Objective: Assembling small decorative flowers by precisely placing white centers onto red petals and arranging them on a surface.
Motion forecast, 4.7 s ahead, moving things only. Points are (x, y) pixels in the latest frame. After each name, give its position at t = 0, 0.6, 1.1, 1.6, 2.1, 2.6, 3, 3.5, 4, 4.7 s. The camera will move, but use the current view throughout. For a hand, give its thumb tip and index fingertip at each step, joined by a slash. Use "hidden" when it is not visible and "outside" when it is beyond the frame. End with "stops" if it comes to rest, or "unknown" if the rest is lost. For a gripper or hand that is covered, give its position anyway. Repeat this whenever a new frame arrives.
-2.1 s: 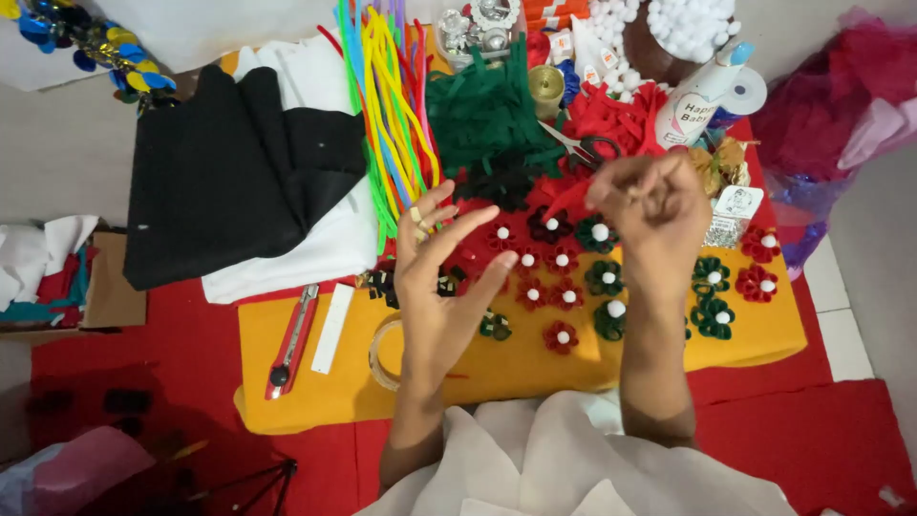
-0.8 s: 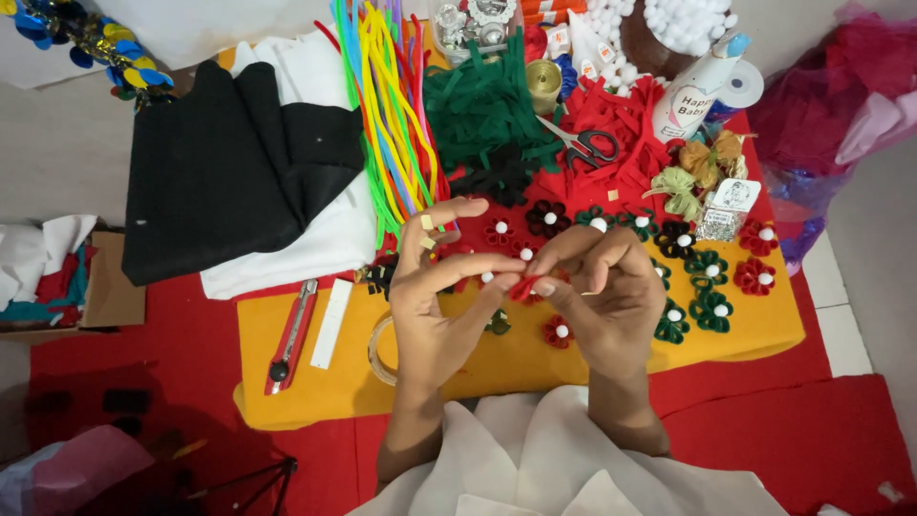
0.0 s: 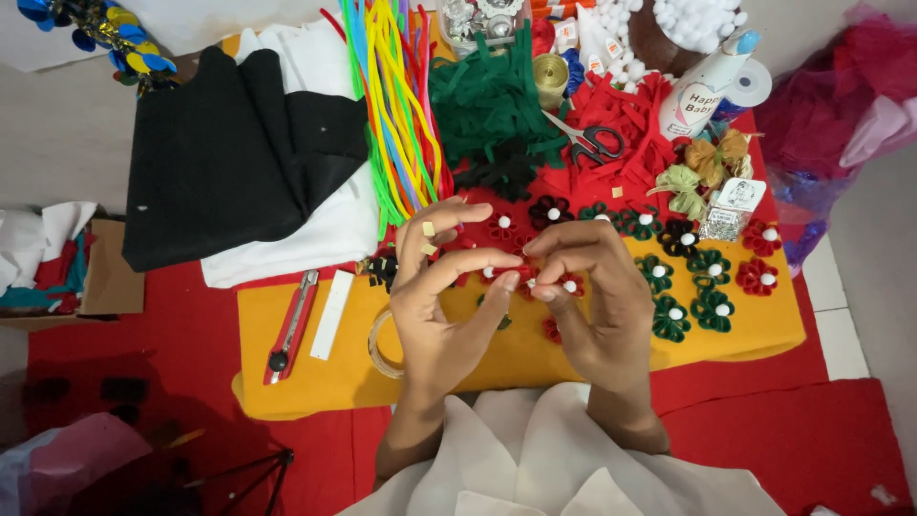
red felt strip: (526, 277) (523, 281) (519, 280) (524, 272) (533, 235) (496, 236) hidden hidden hidden hidden
left hand: (518, 266)/(518, 260) (532, 284)/(529, 273) (527, 279)/(529, 271) (531, 276)/(527, 239) (504, 259)/(519, 223) (472, 247)/(474, 210) (414, 242)/(425, 164) (412, 242)/(394, 170) (419, 245)/(403, 185) (521, 247)/(513, 212)
right hand: (535, 275)/(537, 281) (537, 265)/(544, 267) (538, 266)/(547, 267) (536, 269)/(547, 271) (546, 234)/(550, 231) (481, 237)/(484, 232) (535, 194)/(557, 195) (585, 171)/(589, 170) (600, 194)/(591, 197) (543, 237)/(554, 214)

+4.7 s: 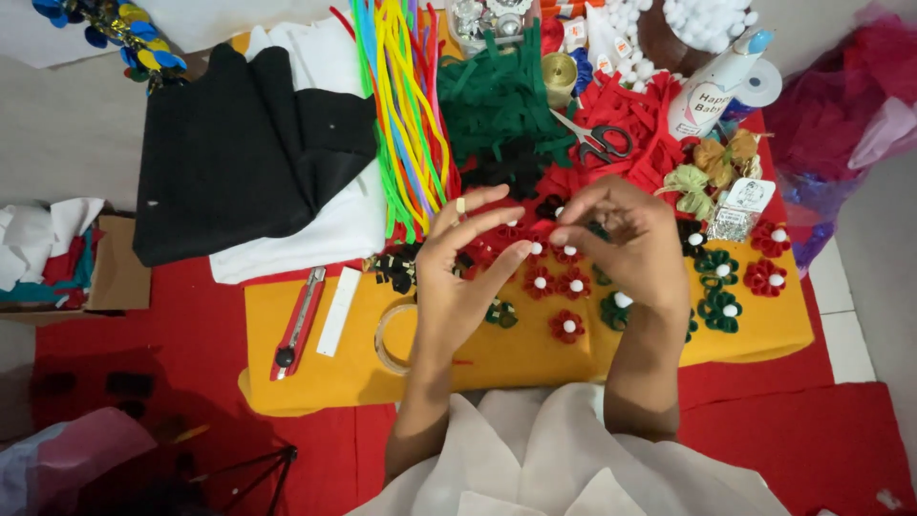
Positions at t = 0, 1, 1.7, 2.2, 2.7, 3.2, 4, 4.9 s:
red felt strip: (537, 229) (540, 262) (540, 270) (527, 257) (516, 287) (509, 259) (519, 252) (527, 259)
left hand: (531, 245)/(524, 210) (527, 247)/(527, 242) (542, 267)/(535, 245) (548, 264)/(540, 236) (530, 300)/(530, 285) (520, 264)/(518, 255) (523, 255)/(526, 243) (529, 255)/(535, 251)
right hand: (552, 236)/(563, 213) (555, 252)/(554, 251) (541, 261)/(543, 249) (538, 253)/(542, 248) (554, 215)/(555, 200) (537, 265)/(540, 262) (539, 249)/(541, 256) (545, 246)/(546, 254)

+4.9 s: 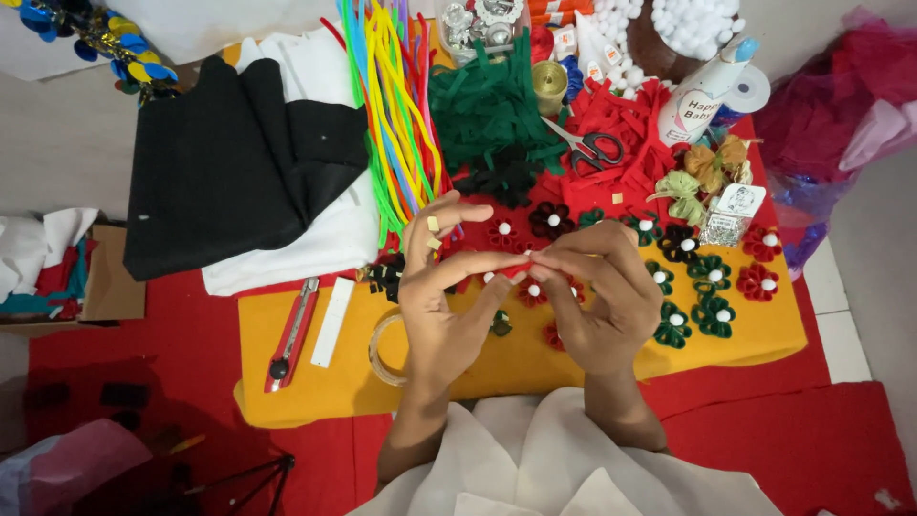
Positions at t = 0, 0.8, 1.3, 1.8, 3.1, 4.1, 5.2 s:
red felt strip: (516, 268) (525, 268) (510, 228) hidden hidden hidden hidden
red felt strip: hidden hidden hidden hidden hidden (511, 223) (514, 248)
left hand: (518, 263)/(524, 260) (530, 270)/(517, 244) (480, 238)/(489, 217) (445, 238)/(441, 201) (448, 236)/(445, 204) (496, 226)/(487, 225) (512, 253)/(516, 240)
right hand: (534, 255)/(535, 262) (541, 267)/(543, 264) (530, 217)/(527, 225) (487, 232)/(489, 228) (581, 190)/(582, 191) (533, 216)/(534, 217) (519, 241)/(520, 234)

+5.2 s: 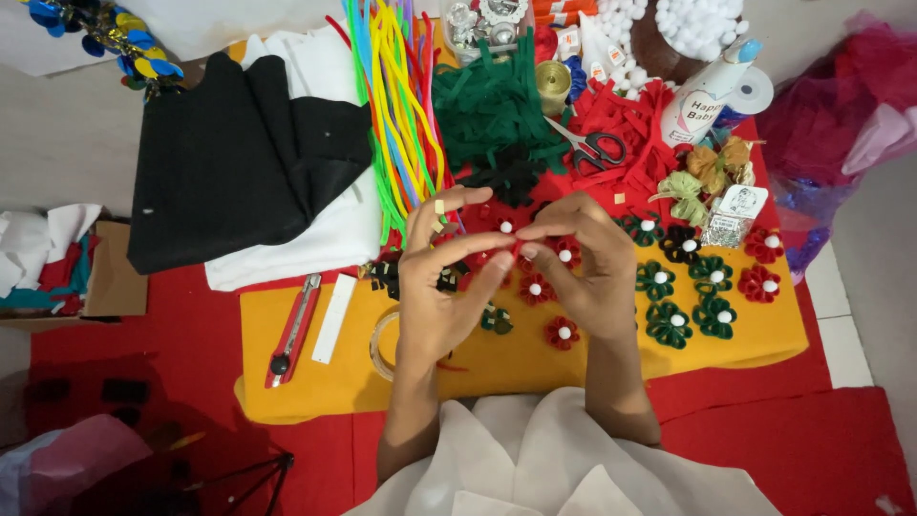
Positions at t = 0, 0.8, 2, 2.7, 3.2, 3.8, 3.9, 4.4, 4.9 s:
red felt strip: (516, 247) (527, 291) (530, 255) (527, 265) (523, 271) (534, 254) (533, 252) (510, 233) (504, 237)
left hand: (513, 251)/(517, 238) (526, 289)/(525, 282) (523, 263)/(528, 249) (529, 267)/(527, 256) (528, 275)/(523, 262) (504, 263)/(533, 232) (507, 265)/(534, 232) (488, 251)/(483, 210) (496, 242)/(497, 228)
right hand: (520, 240)/(522, 232) (495, 222)/(499, 219) (535, 250)/(542, 248) (537, 252)/(538, 251) (521, 266)/(529, 265) (552, 243)/(551, 247) (547, 242)/(547, 243) (520, 229)/(521, 230) (523, 239)/(520, 233)

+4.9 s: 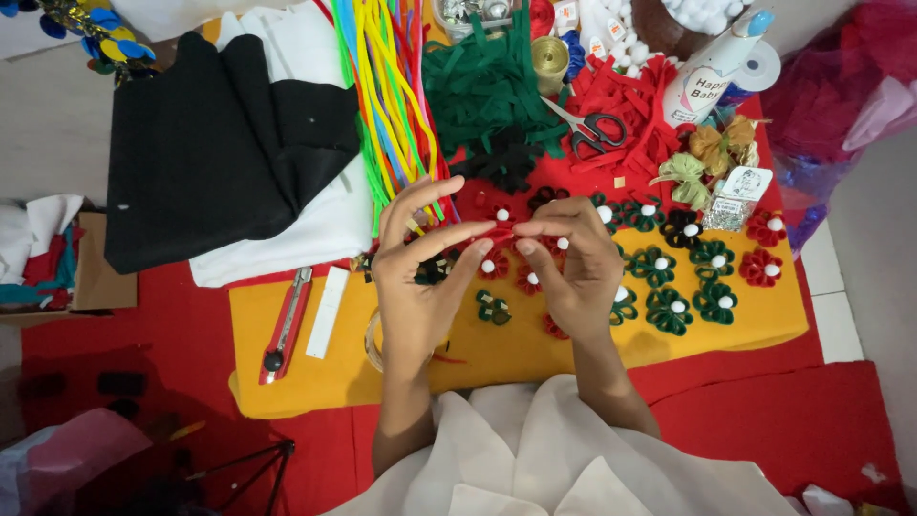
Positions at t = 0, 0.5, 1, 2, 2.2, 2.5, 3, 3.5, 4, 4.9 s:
red felt strip: (502, 231) (483, 227) hidden hidden hidden hidden hidden hidden hidden hidden
left hand: (494, 237)/(495, 223) (460, 230)/(470, 217) (455, 228)/(462, 214) (432, 220)/(423, 179) (326, 232)/(404, 161) (327, 222)/(420, 154) (369, 210)/(442, 165) (373, 208)/(441, 182) (370, 218)/(430, 196) (450, 228)/(473, 207)
right hand: (522, 231)/(518, 226) (497, 220)/(495, 215) (506, 212)/(504, 211) (625, 140)/(618, 135) (639, 135)/(645, 112) (621, 144)/(627, 127) (634, 144)/(632, 128) (630, 119)/(634, 103) (674, 83)/(663, 81) (645, 127)/(653, 111)

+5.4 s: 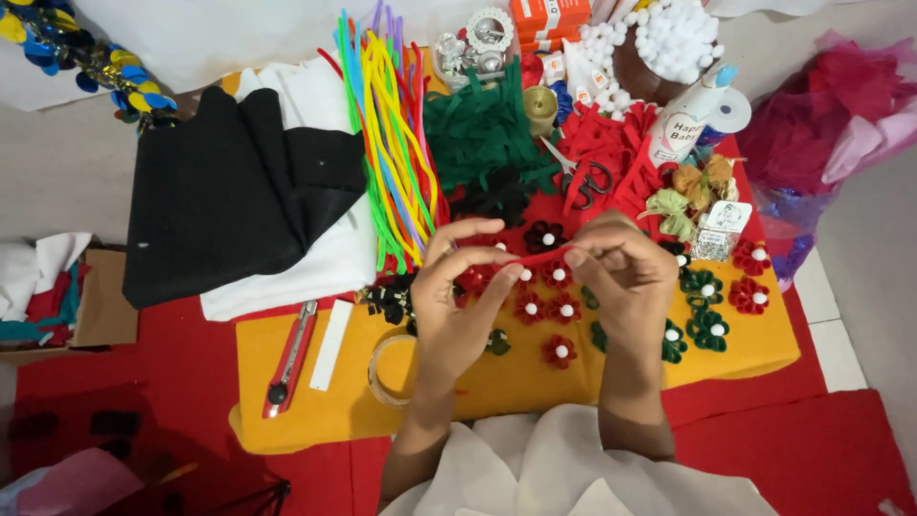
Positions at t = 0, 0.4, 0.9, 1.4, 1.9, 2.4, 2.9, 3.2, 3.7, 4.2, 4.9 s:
red felt strip: (542, 257) (527, 294) (525, 296) (521, 300) (519, 288) (491, 335) (510, 354) (520, 348) (507, 313) (507, 272) (510, 287)
left hand: (521, 266)/(519, 258) (516, 278)/(525, 274) (513, 282)/(525, 277) (514, 295)/(512, 295) (508, 290)/(505, 296) (503, 343)/(492, 335) (519, 367)/(502, 347) (527, 361)/(511, 339) (521, 326)/(502, 314) (504, 284)/(494, 284) (515, 297)/(507, 281)
right hand: (563, 248)/(569, 249) (533, 280)/(534, 280) (523, 286)/(524, 288) (534, 288)/(539, 283) (529, 283)/(527, 275) (521, 271)/(522, 255) (498, 257)/(484, 246) (493, 259)/(476, 264) (497, 259)/(491, 260) (515, 268)/(545, 240) (511, 291)/(536, 255)

